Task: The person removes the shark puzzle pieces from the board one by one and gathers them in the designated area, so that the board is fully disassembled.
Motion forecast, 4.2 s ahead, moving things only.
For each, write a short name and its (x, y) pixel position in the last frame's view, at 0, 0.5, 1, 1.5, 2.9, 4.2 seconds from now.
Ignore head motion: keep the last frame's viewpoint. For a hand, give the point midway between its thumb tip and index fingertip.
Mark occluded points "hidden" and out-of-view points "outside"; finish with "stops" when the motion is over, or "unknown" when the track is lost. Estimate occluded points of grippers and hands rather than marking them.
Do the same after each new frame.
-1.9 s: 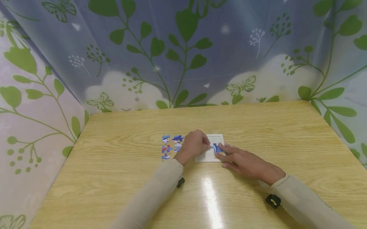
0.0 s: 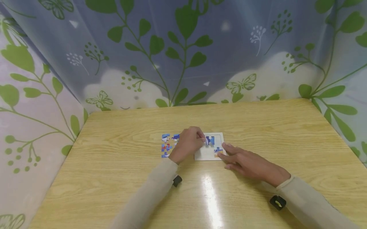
blue and white shark puzzle piece: (210, 141) (192, 140) (188, 145) (189, 147) hidden hidden
left hand: (203, 139) (187, 140) (183, 144) (184, 145) (212, 149) (212, 147)

